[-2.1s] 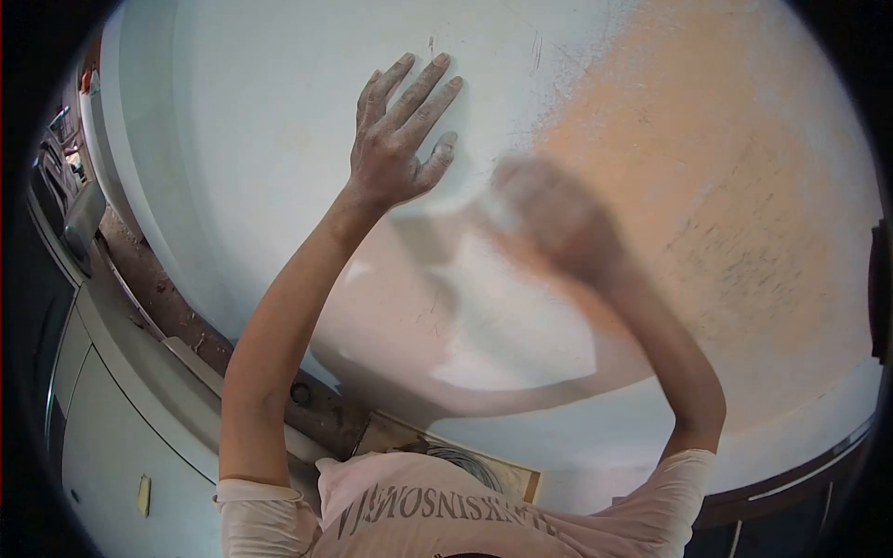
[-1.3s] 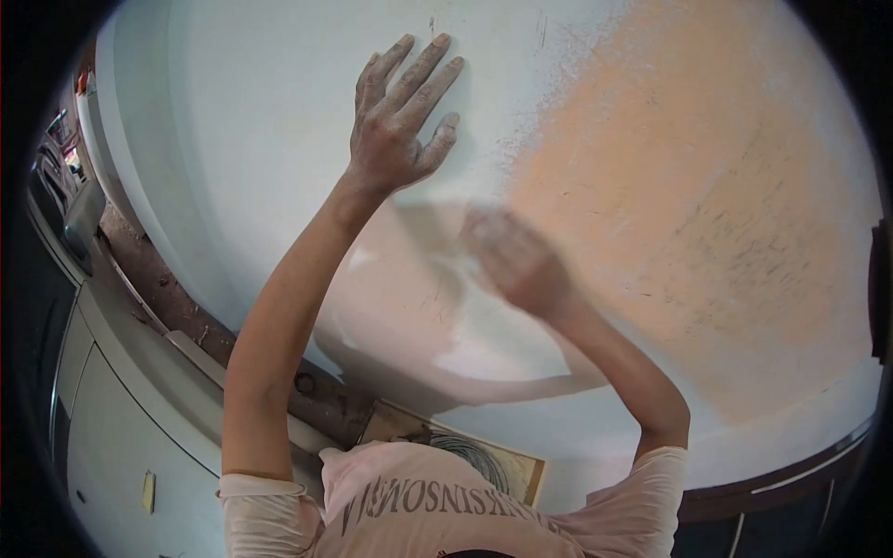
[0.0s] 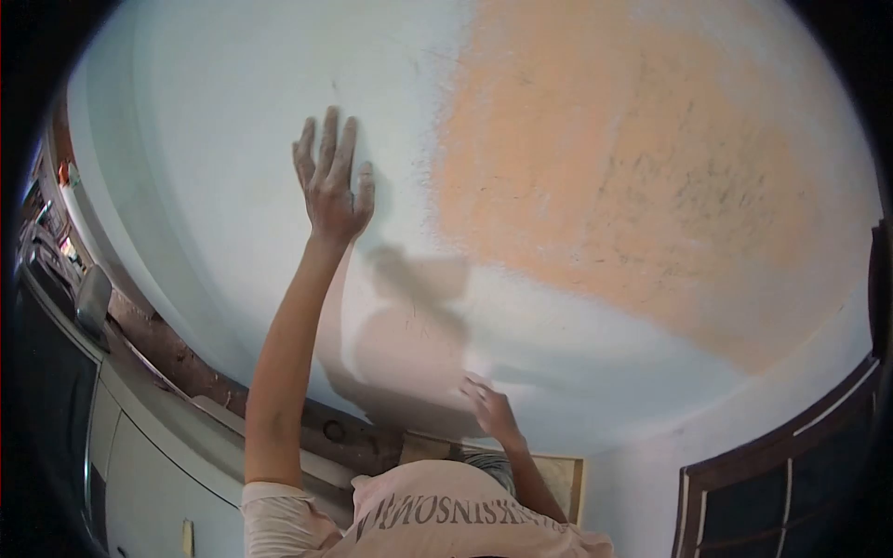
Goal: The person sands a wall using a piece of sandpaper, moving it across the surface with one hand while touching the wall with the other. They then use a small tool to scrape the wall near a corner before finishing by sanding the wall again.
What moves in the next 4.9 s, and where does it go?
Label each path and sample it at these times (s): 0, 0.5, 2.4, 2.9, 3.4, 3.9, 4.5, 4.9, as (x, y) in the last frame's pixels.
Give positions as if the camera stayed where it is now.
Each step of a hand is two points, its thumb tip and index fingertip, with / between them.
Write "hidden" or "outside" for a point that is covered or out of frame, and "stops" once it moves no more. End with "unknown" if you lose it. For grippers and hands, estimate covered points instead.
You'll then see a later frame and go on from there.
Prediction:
folded piece of brown sandpaper: (473, 386) hidden hidden hidden (560, 544) (725, 400) (698, 396) (651, 427)
left hand: (361, 163)/(354, 120) (409, 202)/(378, 162) unknown
right hand: (471, 395)/(465, 382) (523, 527)/(527, 533) unknown

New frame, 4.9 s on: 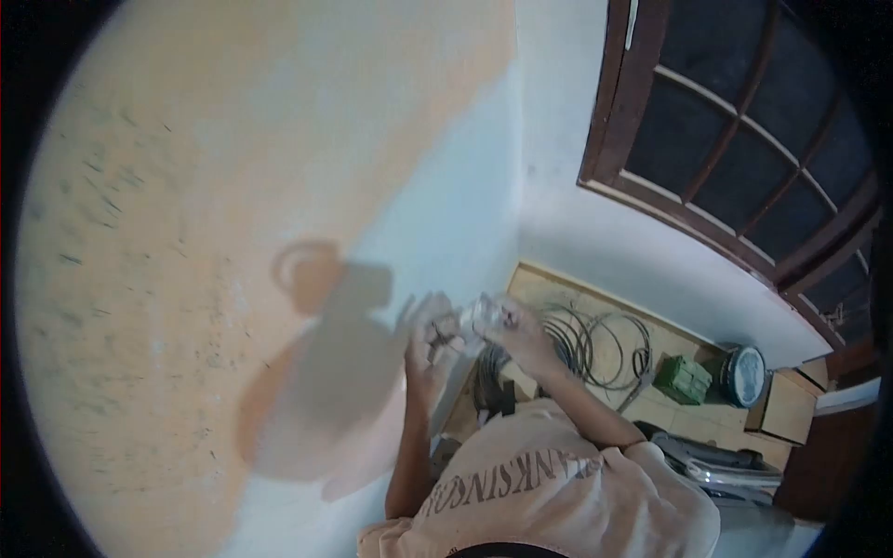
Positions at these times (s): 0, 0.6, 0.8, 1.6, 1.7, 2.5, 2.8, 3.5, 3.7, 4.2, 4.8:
folded piece of brown sandpaper: (479, 318) (479, 385) (504, 393) (568, 400) (570, 402) (566, 428) (562, 423) (551, 415) (547, 413) (554, 426) (526, 415)
left hand: (458, 339)/(437, 310) (462, 390)/(463, 379) (487, 402)/(490, 389) (556, 411)/(555, 398) (559, 414)/(556, 399) (556, 427)/(551, 405) (553, 426)/(549, 412) (537, 425)/(534, 412) (535, 424)/(530, 410) (545, 433)/(546, 420) (518, 430)/(499, 409)
right hand: (477, 321)/(478, 313) (498, 379)/(492, 366) (524, 388)/(518, 375) (596, 421)/(621, 358) (588, 420)/(621, 354) (583, 435)/(577, 414) (582, 430)/(576, 413) (575, 441)/(601, 379) (583, 435)/(602, 369) (567, 439)/(562, 416) (577, 434)/(595, 381)

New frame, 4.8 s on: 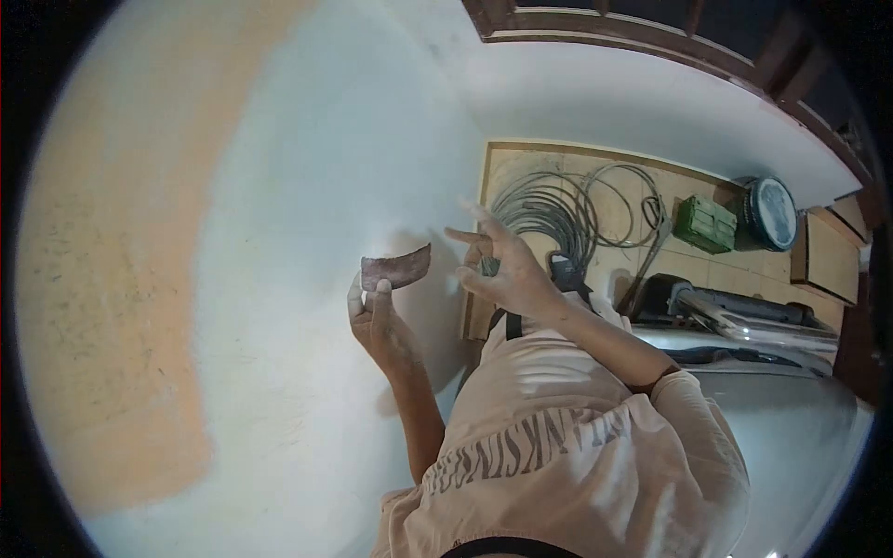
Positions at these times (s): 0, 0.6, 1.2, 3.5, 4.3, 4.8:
folded piece of brown sandpaper: (395, 268) (441, 284) (393, 287) hidden hidden (217, 326)
left hand: (382, 285)/(364, 268) (434, 300)/(426, 284) (380, 310)/(361, 289) unknown
right hand: (458, 276)/(459, 205) (448, 299)/(433, 252) (409, 280)/(407, 275) unknown

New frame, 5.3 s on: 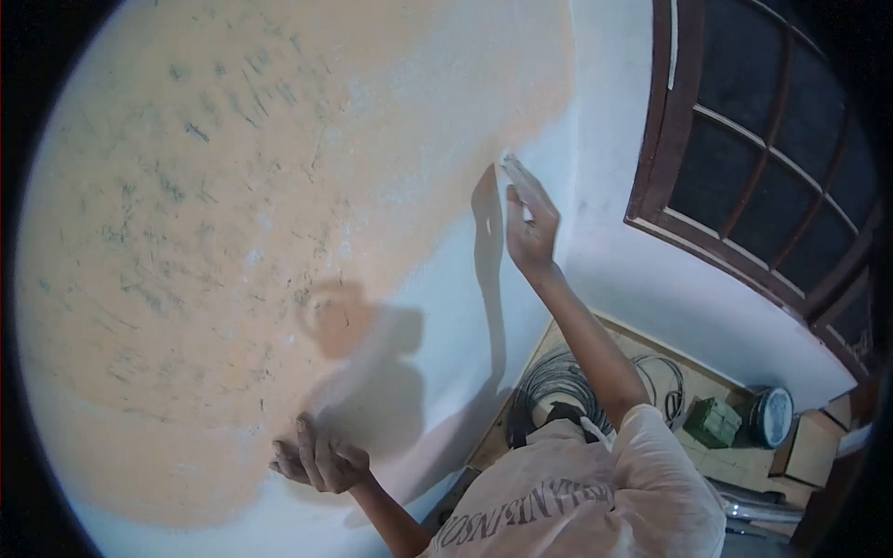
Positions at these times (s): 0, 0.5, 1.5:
folded piece of brown sandpaper: (509, 167) (472, 183) (551, 129)
left hand: (329, 441)/(321, 428) (337, 449)/(322, 429) (387, 281)/(328, 292)
right hand: (509, 190)/(504, 165) (466, 193)/(466, 171) (538, 146)/(530, 140)

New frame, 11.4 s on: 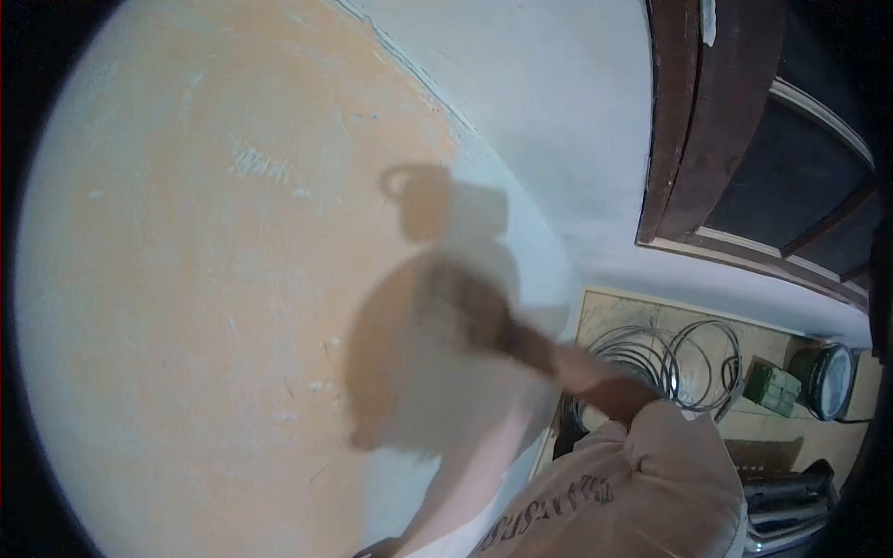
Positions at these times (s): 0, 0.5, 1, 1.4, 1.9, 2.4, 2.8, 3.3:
folded piece of brown sandpaper: hidden (467, 230) (419, 394) (405, 423) (396, 485) (392, 520) (387, 533) outside

